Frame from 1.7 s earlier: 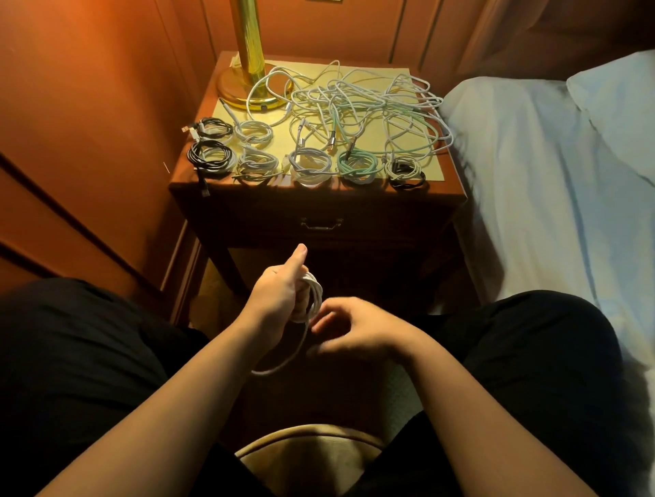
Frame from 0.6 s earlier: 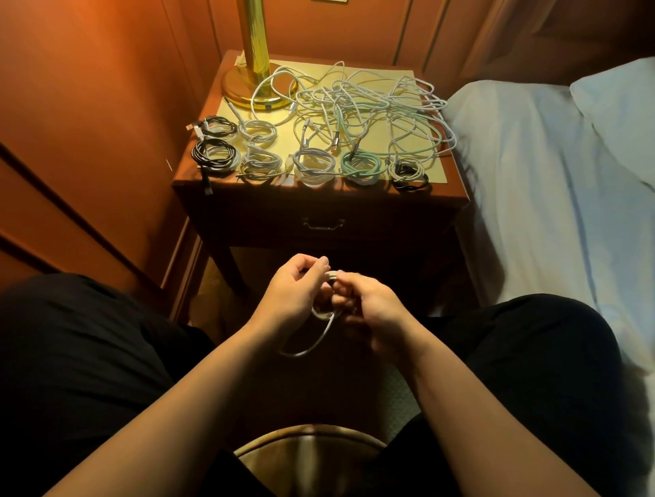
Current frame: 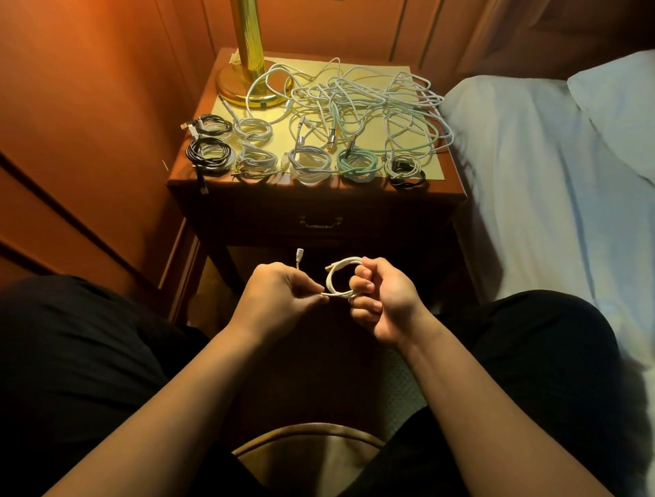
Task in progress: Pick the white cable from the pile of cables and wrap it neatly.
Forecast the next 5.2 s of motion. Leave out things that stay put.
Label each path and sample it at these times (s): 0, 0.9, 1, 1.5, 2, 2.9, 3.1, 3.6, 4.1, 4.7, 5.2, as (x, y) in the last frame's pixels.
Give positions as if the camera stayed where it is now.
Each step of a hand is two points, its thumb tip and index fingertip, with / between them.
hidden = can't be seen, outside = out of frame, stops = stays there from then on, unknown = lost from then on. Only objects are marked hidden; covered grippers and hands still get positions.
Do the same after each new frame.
white charging cable: (344, 278) (339, 288) (337, 289) (333, 289) (336, 288) (324, 296) (322, 297) (319, 305) (330, 306) (331, 310) (334, 304)
left hand: (325, 296)/(325, 288) (333, 300)/(336, 294) (336, 300)/(336, 296) (351, 307)/(356, 296) (345, 281)/(350, 294) (319, 266)/(328, 271) (317, 264)/(325, 276) (317, 272)/(314, 277) (330, 291)/(325, 270) (329, 296)/(332, 286) (327, 292)/(330, 297)
right hand: (365, 261)/(369, 278) (353, 269)/(357, 287) (352, 270)/(354, 287) (342, 273)/(344, 290) (349, 270)/(352, 289) (331, 270)/(325, 287) (330, 271)/(320, 287) (322, 281)/(314, 302) (336, 277)/(328, 291) (332, 285)/(319, 301) (334, 286)/(341, 291)

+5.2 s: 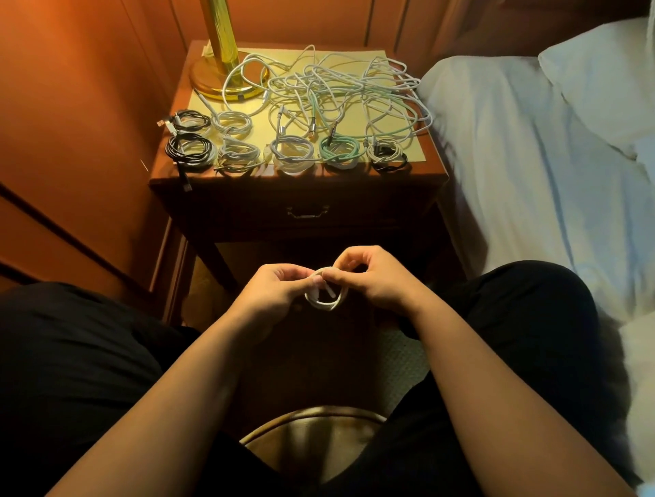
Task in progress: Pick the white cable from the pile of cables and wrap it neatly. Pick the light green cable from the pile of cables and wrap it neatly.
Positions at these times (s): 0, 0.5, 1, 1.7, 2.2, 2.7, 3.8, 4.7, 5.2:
white charging cable: (326, 289) (319, 278) (291, 208) (212, 26) (193, 50) (213, 63) (237, 57) stops
off-white USB cable: hidden hidden hidden hidden hidden hidden hidden (288, 100) (291, 77)
left hand: (319, 278)/(322, 282) (318, 275)/(318, 254) (294, 202)/(291, 202) (222, 49)/(211, 51) (195, 75)/(185, 83) (215, 91)/(207, 97) (223, 70)/(225, 76) (296, 97)/(284, 105) (283, 62)/(281, 75)
right hand: (326, 272)/(332, 276) (322, 271)/(310, 271) (304, 216)/(303, 229) (228, 59)/(233, 75) (219, 92)/(226, 96) (234, 127)/(244, 112) (289, 80)/(284, 80) (289, 95)/(289, 95) (292, 88)/(295, 88)

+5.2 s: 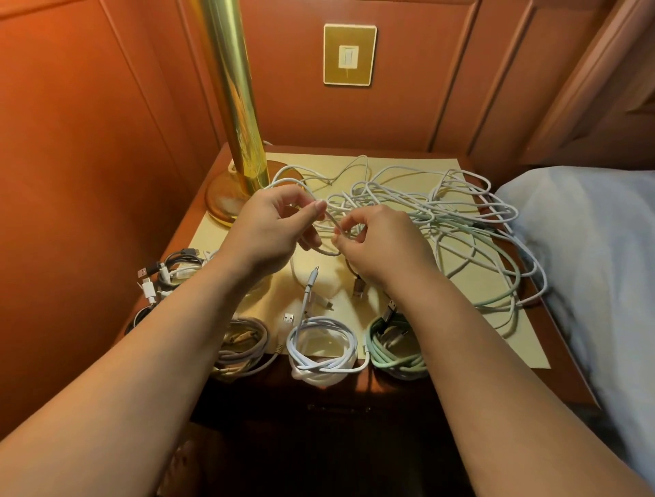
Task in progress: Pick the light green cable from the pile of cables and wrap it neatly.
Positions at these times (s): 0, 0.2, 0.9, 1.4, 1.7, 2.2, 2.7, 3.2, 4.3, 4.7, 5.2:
off-white USB cable: (332, 218) (324, 208) (319, 225) (318, 190) (312, 158) (341, 179) (318, 141) (267, 132) (208, 118) (259, 177) (316, 200)
left hand: (321, 204)/(318, 219) (299, 182)/(305, 197) (300, 242)/(288, 247) (308, 176)/(306, 179) (261, 127)/(270, 132) (339, 209)/(328, 187) (311, 162)/(317, 163) (265, 145)/(266, 175) (212, 102)/(219, 124) (259, 153)/(244, 179) (334, 188)/(325, 164)
right hand: (332, 231)/(337, 227) (348, 225)/(349, 225) (356, 224)/(353, 223) (322, 204)/(319, 202) (351, 218)/(348, 224) (372, 160)/(349, 174) (313, 212)/(319, 188) (321, 187)/(315, 172) (333, 224)/(338, 235) (359, 156)/(338, 160) (377, 152)/(345, 142)

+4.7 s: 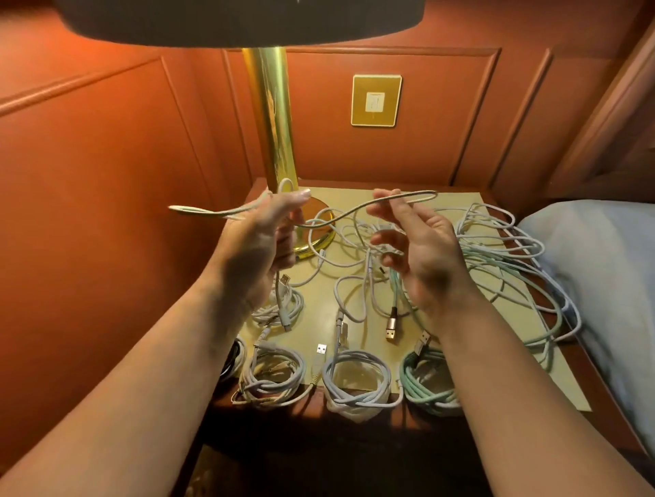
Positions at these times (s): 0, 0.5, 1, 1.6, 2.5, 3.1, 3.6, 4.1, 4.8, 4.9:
off-white USB cable: (302, 217) (356, 240) (424, 427) outside outside outside outside outside outside outside
left hand: (304, 197)/(291, 220) (374, 229)/(363, 206) (371, 490)/(446, 464) outside outside (400, 318)/(419, 402) (526, 425)/(570, 496) (575, 461)/outside (512, 416)/(504, 475) (548, 445)/outside
right hand: (393, 198)/(373, 201) (415, 198)/(386, 190) (501, 328)/(461, 321) outside outside outside outside (554, 449)/(507, 456) outside outside

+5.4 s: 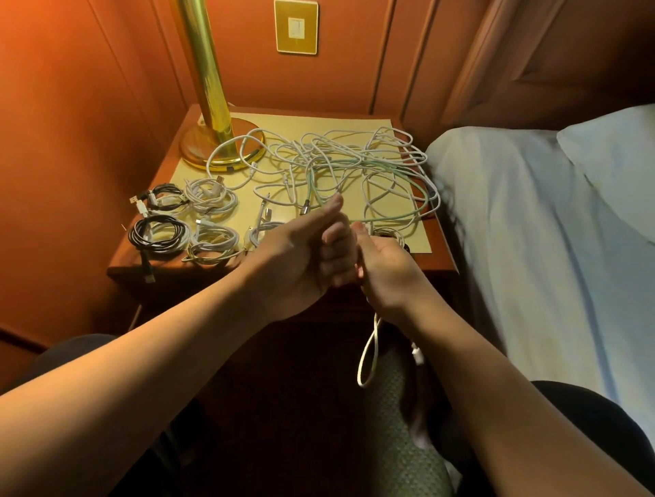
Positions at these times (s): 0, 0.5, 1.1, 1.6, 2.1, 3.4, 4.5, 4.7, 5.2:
off-white USB cable: (360, 272) (310, 252) (365, 238) (297, 221) (348, 240) (324, 229) (320, 239) (327, 239) (328, 246)
left hand: (342, 198)/(327, 239) (317, 194)/(325, 226) (356, 213)/(320, 249) (277, 164)/(313, 184) (360, 223)/(321, 265) (304, 171)/(310, 215) (311, 195)/(280, 231) (317, 199)/(286, 232) (322, 203)/(290, 226)
right hand: (348, 218)/(338, 275) (315, 294)/(336, 336) (369, 216)/(370, 276) (329, 261)/(342, 306) (383, 222)/(381, 259) (338, 232)/(339, 243) (369, 242)/(355, 263) (375, 244)/(353, 250) (349, 249)/(333, 255)

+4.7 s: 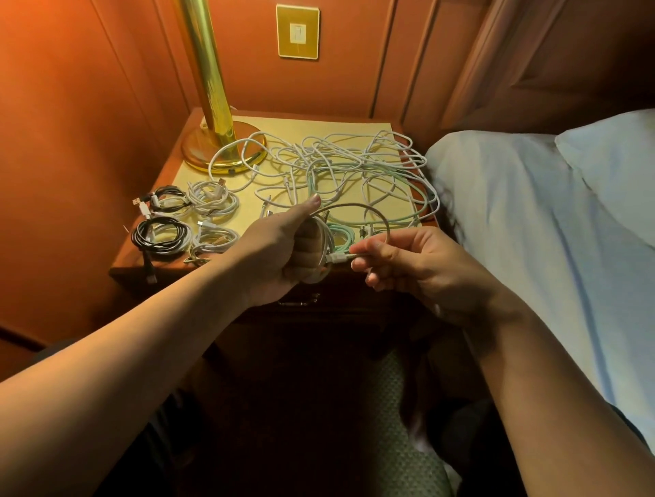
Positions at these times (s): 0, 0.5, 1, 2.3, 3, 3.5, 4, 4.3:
off-white USB cable: (327, 241) (328, 247) (323, 254) (289, 257) (334, 243) (343, 219) (336, 227) (332, 230)
left hand: (318, 201)/(287, 233) (323, 205)/(290, 227) (319, 208)/(300, 246) (307, 210)/(287, 250) (328, 204)/(327, 212) (311, 230)/(309, 245) (312, 240)/(303, 229) (308, 249)/(314, 238)
right hand: (375, 245)/(353, 252) (349, 250)/(333, 256) (306, 283)/(300, 282) (267, 281)/(276, 277) (350, 231)/(341, 252) (375, 209)/(361, 234) (362, 220)/(344, 243) (351, 225)/(335, 248)

